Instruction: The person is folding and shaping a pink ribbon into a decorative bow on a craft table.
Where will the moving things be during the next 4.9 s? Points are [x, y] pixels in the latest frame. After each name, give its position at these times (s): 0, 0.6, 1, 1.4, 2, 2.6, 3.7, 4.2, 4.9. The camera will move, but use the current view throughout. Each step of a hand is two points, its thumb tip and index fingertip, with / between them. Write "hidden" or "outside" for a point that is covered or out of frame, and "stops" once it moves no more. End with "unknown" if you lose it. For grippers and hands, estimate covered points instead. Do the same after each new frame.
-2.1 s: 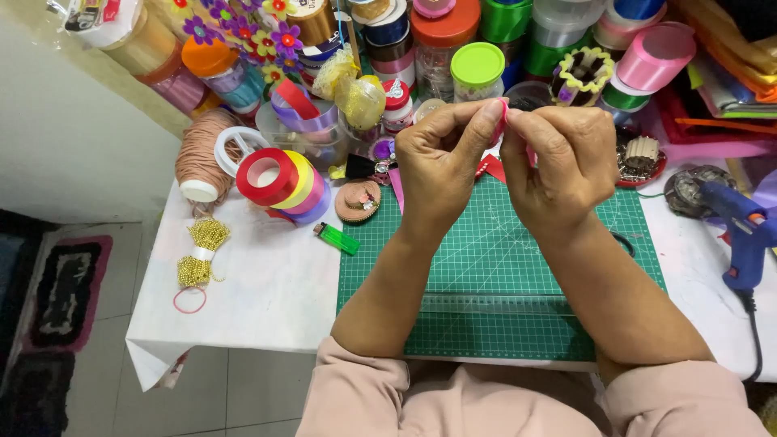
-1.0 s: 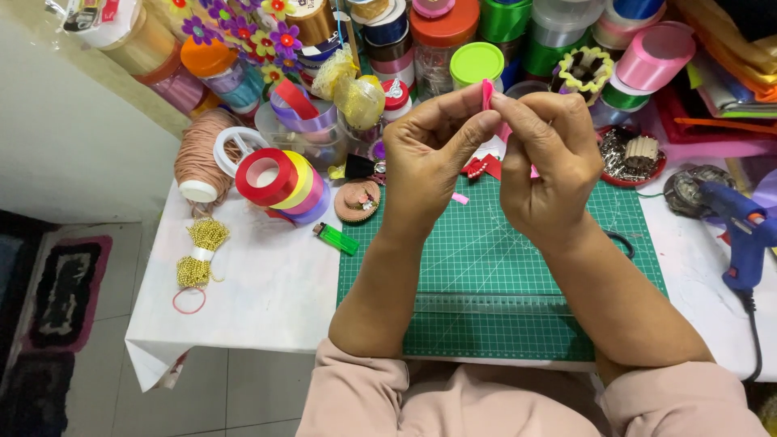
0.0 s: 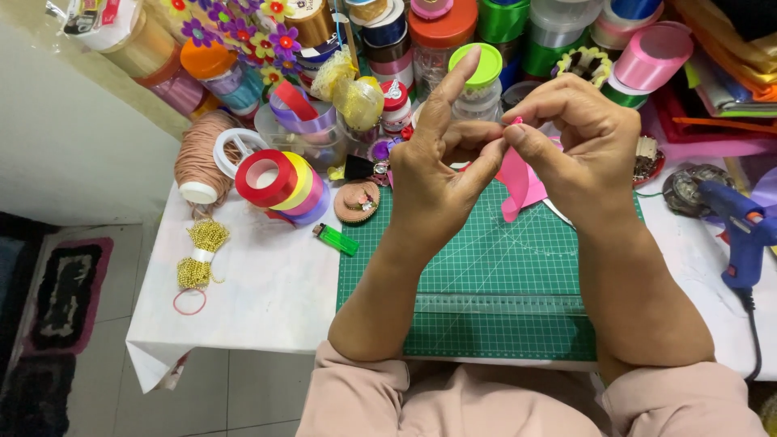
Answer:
pink ribbon strip: [515, 172] [514, 177] [520, 174] [522, 168] [508, 128] [491, 115] [556, 125] [560, 123] [562, 127]
left hand: [505, 140]/[469, 59] [509, 148]/[478, 66] [522, 150]/[508, 87] [518, 141]/[502, 80] [486, 114]/[446, 52] [459, 104]/[414, 50] [504, 123]/[435, 42] [509, 127]/[448, 48] [506, 132]/[460, 48]
right hand: [505, 121]/[511, 121] [512, 133]/[515, 130] [517, 130]/[523, 134] [518, 121]/[518, 118] [493, 136]/[526, 93] [462, 147]/[502, 97] [510, 125]/[517, 117] [504, 123]/[524, 112] [509, 121]/[515, 118]

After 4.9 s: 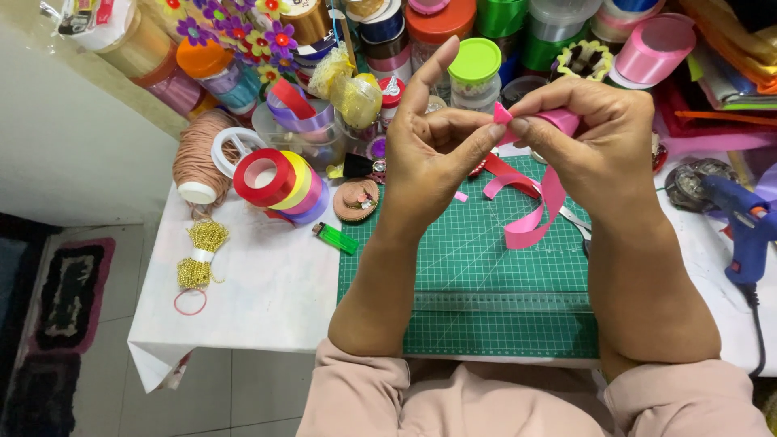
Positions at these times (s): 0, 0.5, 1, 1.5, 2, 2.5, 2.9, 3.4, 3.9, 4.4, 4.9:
left hand: [503, 128]/[456, 43] [500, 128]/[471, 142] [495, 125]/[506, 104] [491, 133]/[500, 102] [497, 141]/[507, 106] [503, 144]/[517, 113] [499, 143]/[515, 111] [526, 143]/[517, 114] [508, 143]/[511, 120] [504, 148]/[514, 124] [482, 137]/[486, 116]
right hand: [506, 117]/[512, 114] [505, 113]/[524, 110] [506, 114]/[525, 108] [504, 130]/[516, 118] [522, 126]/[530, 114] [516, 121]/[532, 111] [515, 116]/[533, 111] [520, 113]/[536, 111] [509, 145]/[523, 125] [510, 145]/[524, 130] [543, 137]/[548, 106]

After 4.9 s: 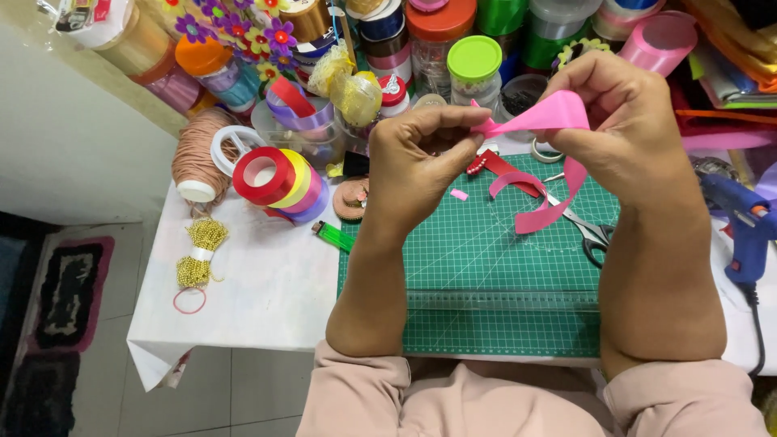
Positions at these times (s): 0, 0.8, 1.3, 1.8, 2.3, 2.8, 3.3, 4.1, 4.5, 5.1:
pink ribbon strip: [559, 114] [554, 109] [507, 137] [508, 196] [507, 206] [530, 147] [534, 143] [532, 142] [533, 138] [560, 172]
left hand: [484, 136]/[488, 114] [470, 182]/[477, 159] [474, 155]/[477, 126] [466, 150]/[477, 131] [470, 151]/[482, 130] [483, 154]/[483, 90] [482, 153]/[482, 87] [481, 159]/[483, 84] [486, 158]/[485, 84] [524, 157]/[513, 118]
right hand: [545, 135]/[550, 104] [630, 68]/[646, 32] [475, 155]/[472, 139] [473, 146]/[472, 147] [481, 158]/[482, 150] [480, 143]/[492, 141] [490, 142]/[498, 136] [487, 152]/[505, 143] [491, 150]/[514, 126] [541, 125]/[582, 101]

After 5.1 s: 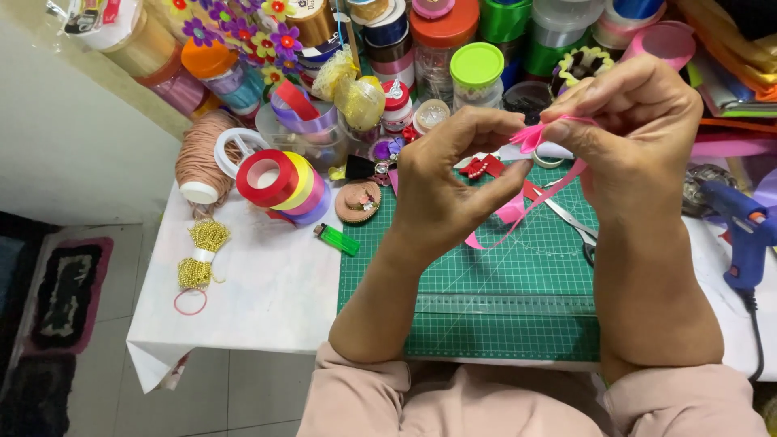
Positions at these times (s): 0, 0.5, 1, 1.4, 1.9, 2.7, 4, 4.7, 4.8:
pink ribbon strip: [566, 177] [569, 182] [563, 191] [562, 190] [560, 193] [543, 163] [518, 176] [527, 180] [529, 180]
left hand: [530, 162]/[520, 124] [541, 159]/[530, 156] [524, 157]/[519, 133] [529, 159]/[504, 89] [523, 154]/[491, 70] [500, 126]/[454, 55] [498, 128]/[448, 49] [516, 134]/[461, 53] [518, 134]/[462, 51]
right hand: [547, 131]/[586, 108] [544, 136]/[589, 117] [531, 147]/[577, 124] [533, 142]/[556, 121] [526, 140]/[546, 118] [509, 127]/[519, 126] [508, 129]/[520, 123] [523, 126]/[527, 114] [519, 126]/[522, 117]

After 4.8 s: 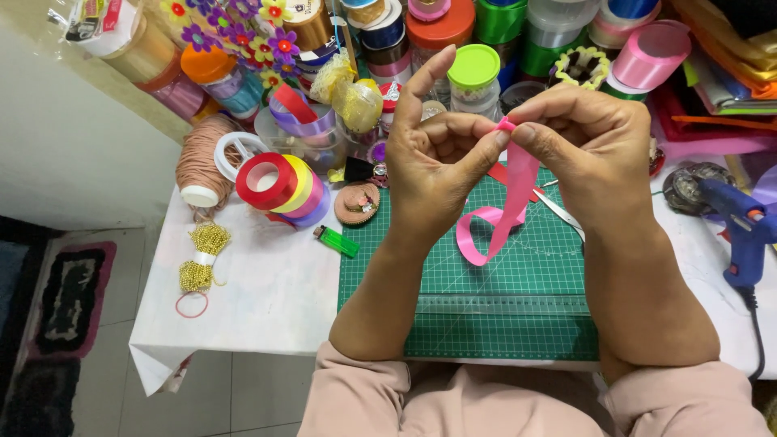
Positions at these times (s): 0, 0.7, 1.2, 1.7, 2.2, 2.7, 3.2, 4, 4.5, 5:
pink ribbon strip: [521, 180] [523, 178] [524, 177] [523, 178] [523, 181] [512, 181] [502, 175] [520, 190] [509, 199] [497, 211]
left hand: [508, 135]/[452, 53] [510, 135]/[451, 53] [508, 134]/[450, 55] [509, 137]/[451, 56] [512, 141]/[462, 55] [495, 135]/[440, 51] [492, 127]/[429, 54] [506, 125]/[459, 69] [496, 124]/[456, 64] [488, 120]/[438, 59]
right hand: [511, 127]/[513, 117] [512, 119]/[511, 123] [513, 112]/[507, 121] [514, 114]/[508, 123] [518, 119]/[522, 127] [506, 126]/[504, 120] [494, 127]/[494, 117] [518, 111]/[522, 125] [516, 120]/[526, 120] [502, 121]/[505, 125]

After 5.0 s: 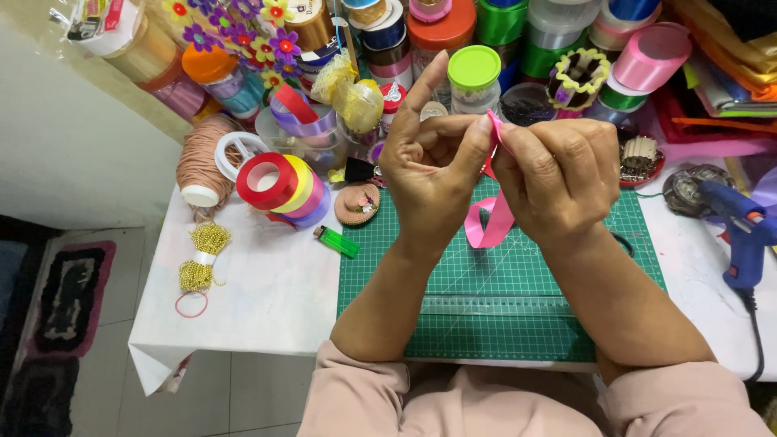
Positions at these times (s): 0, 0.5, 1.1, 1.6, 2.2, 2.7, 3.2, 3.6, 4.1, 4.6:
pink ribbon strip: [498, 212] [469, 196] [494, 188] [499, 189] [502, 193] [507, 215] [513, 220] [515, 205] [509, 222] [493, 229]
left hand: [489, 121]/[439, 61] [493, 127]/[419, 50] [509, 141]/[442, 63] [514, 140]/[467, 60] [520, 147]/[521, 133] [528, 171]/[530, 179] [528, 170]/[534, 179] [527, 147]/[535, 136] [530, 143]/[527, 124] [530, 149]/[532, 132]
right hand: [503, 123]/[505, 127] [486, 135]/[494, 128] [503, 139]/[505, 118] [518, 126]/[519, 127] [529, 121]/[528, 127] [541, 165]/[530, 149] [546, 160]/[536, 158] [549, 134]/[538, 124] [538, 141]/[541, 125] [547, 145]/[545, 119]

